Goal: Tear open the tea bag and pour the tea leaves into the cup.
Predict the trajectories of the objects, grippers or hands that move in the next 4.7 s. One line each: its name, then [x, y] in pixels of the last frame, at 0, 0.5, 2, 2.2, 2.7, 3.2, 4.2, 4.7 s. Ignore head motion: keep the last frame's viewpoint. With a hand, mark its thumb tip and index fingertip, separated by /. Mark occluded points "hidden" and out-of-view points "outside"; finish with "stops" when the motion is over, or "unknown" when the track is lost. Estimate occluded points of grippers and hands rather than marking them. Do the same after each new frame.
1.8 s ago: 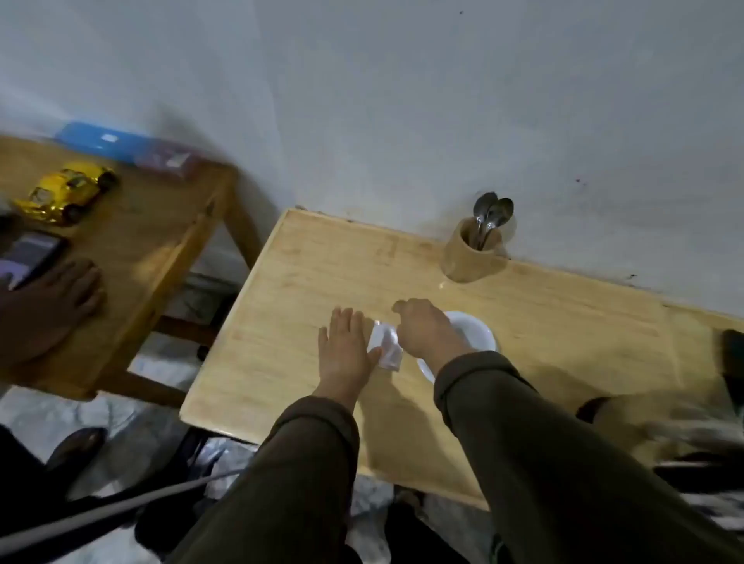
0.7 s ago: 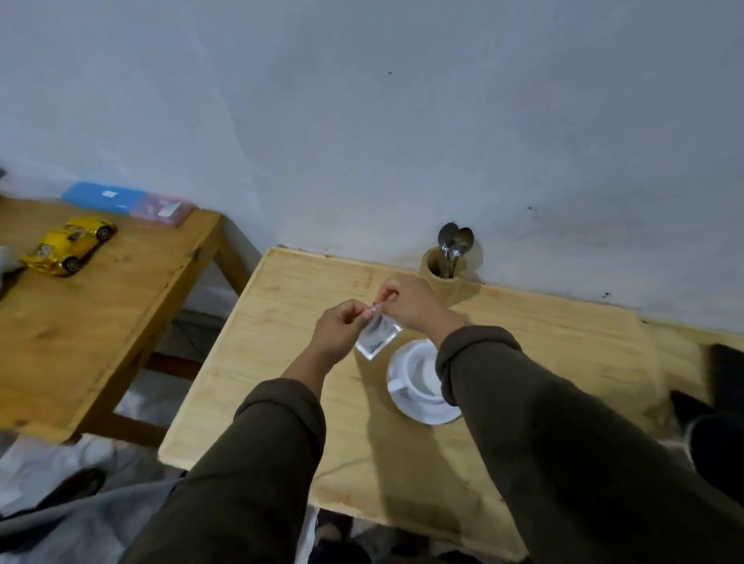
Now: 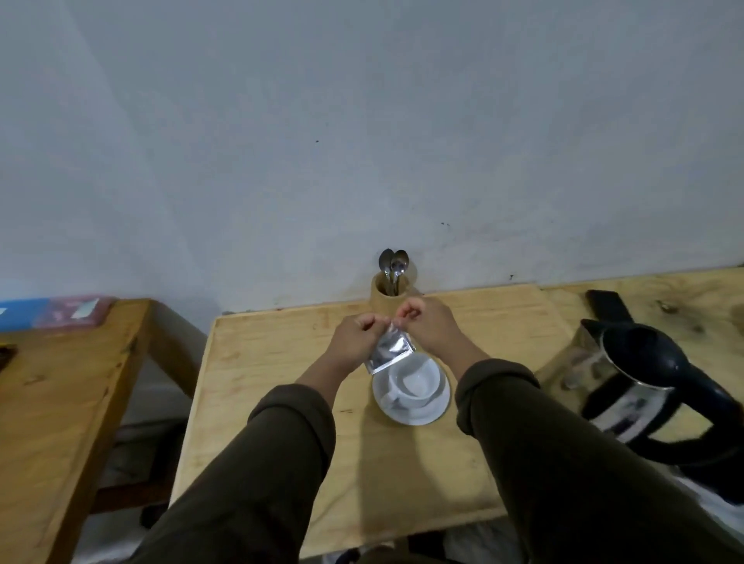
silver tea sachet: [389, 349] [400, 351] [416, 372] [417, 365] [415, 363] [417, 358] [366, 336] [347, 391]
left hand: [387, 319]/[392, 330] [402, 321]/[410, 333] [407, 333]/[401, 367] [407, 328]/[403, 365] [408, 334]/[403, 365] [412, 331]/[413, 360] [352, 345]/[354, 342] [333, 403]/[334, 399]
right hand: [396, 322]/[395, 320] [417, 328]/[413, 328] [427, 372]/[426, 380] [431, 369]/[434, 381] [426, 368]/[435, 372] [425, 365]/[438, 369] [374, 349]/[368, 345] [353, 403]/[356, 403]

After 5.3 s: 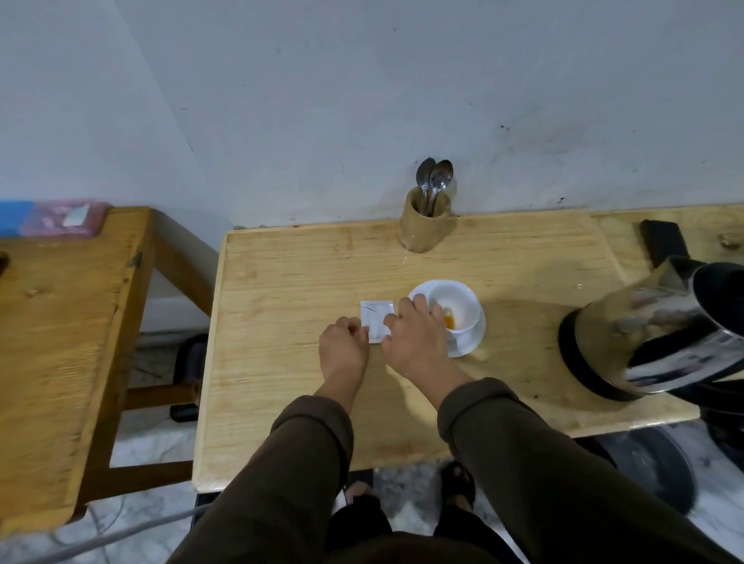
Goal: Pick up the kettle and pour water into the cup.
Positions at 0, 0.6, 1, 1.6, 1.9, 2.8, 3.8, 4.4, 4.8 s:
steel electric kettle with black handle: [657, 334] [657, 334] [657, 334] [662, 333] [663, 335] [596, 337] [604, 340] [604, 340] [612, 338]
left hand: [361, 327]/[359, 333] [469, 411]/[443, 385] [512, 432]/[479, 414] [510, 434]/[484, 419] [499, 424]/[473, 405] [453, 413]/[426, 382] [457, 413]/[424, 378] [458, 416]/[425, 379] [483, 418]/[447, 390]
right hand: [385, 327]/[389, 319] [611, 351]/[602, 321] outside outside outside [670, 283]/[659, 263] [670, 276]/[660, 262] [666, 277]/[655, 262] [700, 290]/[692, 267]

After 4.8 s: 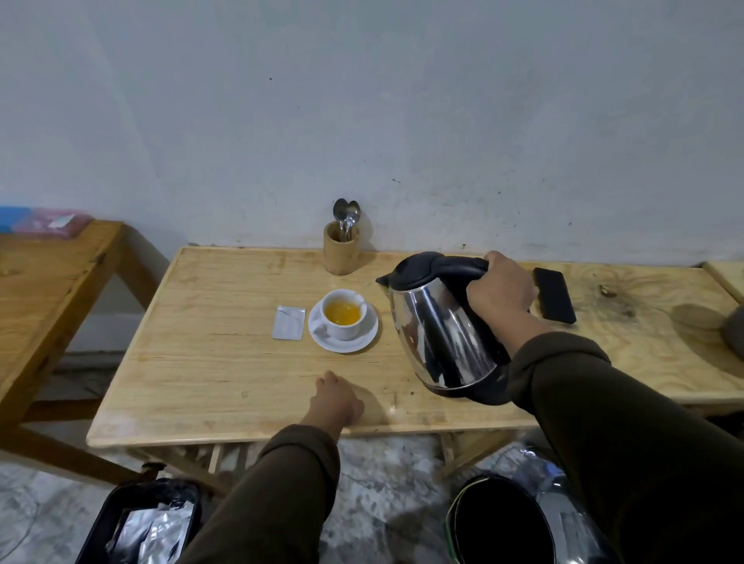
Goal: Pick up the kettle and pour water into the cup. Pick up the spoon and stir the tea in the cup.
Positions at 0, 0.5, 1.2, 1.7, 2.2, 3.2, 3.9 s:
steel electric kettle with black handle: [448, 327] [493, 332] [483, 334] [488, 333] [544, 353] stops
metal spoon: [352, 217] [352, 217] [352, 217] [352, 217] [352, 217] [351, 214] [339, 248]
left hand: [355, 401]/[334, 381] [417, 415]/[395, 394] [408, 416]/[388, 388] [400, 399]/[393, 389] [328, 364]/[311, 349] [330, 346]/[313, 322] [324, 339]/[318, 334]
right hand: [485, 280]/[484, 266] [574, 337]/[576, 321] [567, 364]/[574, 344] [543, 331]/[570, 303] [411, 289]/[408, 280] [361, 214]/[364, 216] [345, 244]/[342, 238]

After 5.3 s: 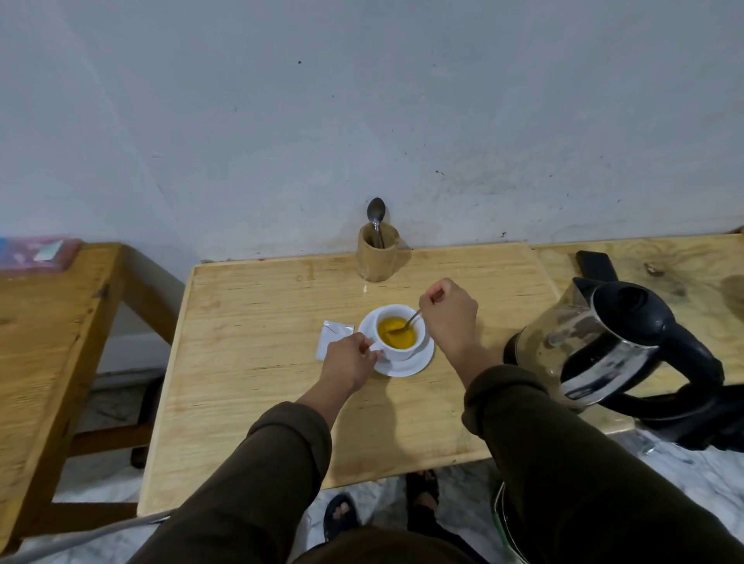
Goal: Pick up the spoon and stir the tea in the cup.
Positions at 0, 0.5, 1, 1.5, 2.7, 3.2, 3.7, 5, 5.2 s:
metal spoon: [410, 321] [401, 325] [398, 323] [399, 320] [409, 321] [408, 321] [407, 324] [416, 342] [426, 354]
right hand: [429, 297]/[427, 297] [419, 304]/[409, 300] [416, 305]/[405, 305] [414, 304]/[402, 305] [418, 299]/[409, 302] [416, 300]/[407, 304] [415, 300]/[406, 305] [428, 335]/[432, 344] [448, 366]/[445, 373]

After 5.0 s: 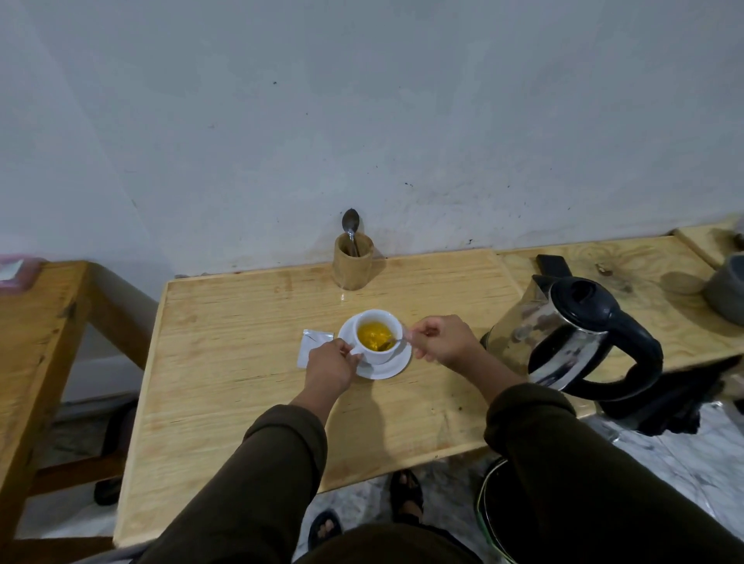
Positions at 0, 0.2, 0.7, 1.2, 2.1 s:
metal spoon: [394, 342] [404, 353] [425, 365] [435, 343] [428, 343]
right hand: [405, 335]/[409, 343] [425, 363]/[423, 369] [451, 403]/[448, 399] [442, 376]/[443, 370] [437, 369]/[443, 374]

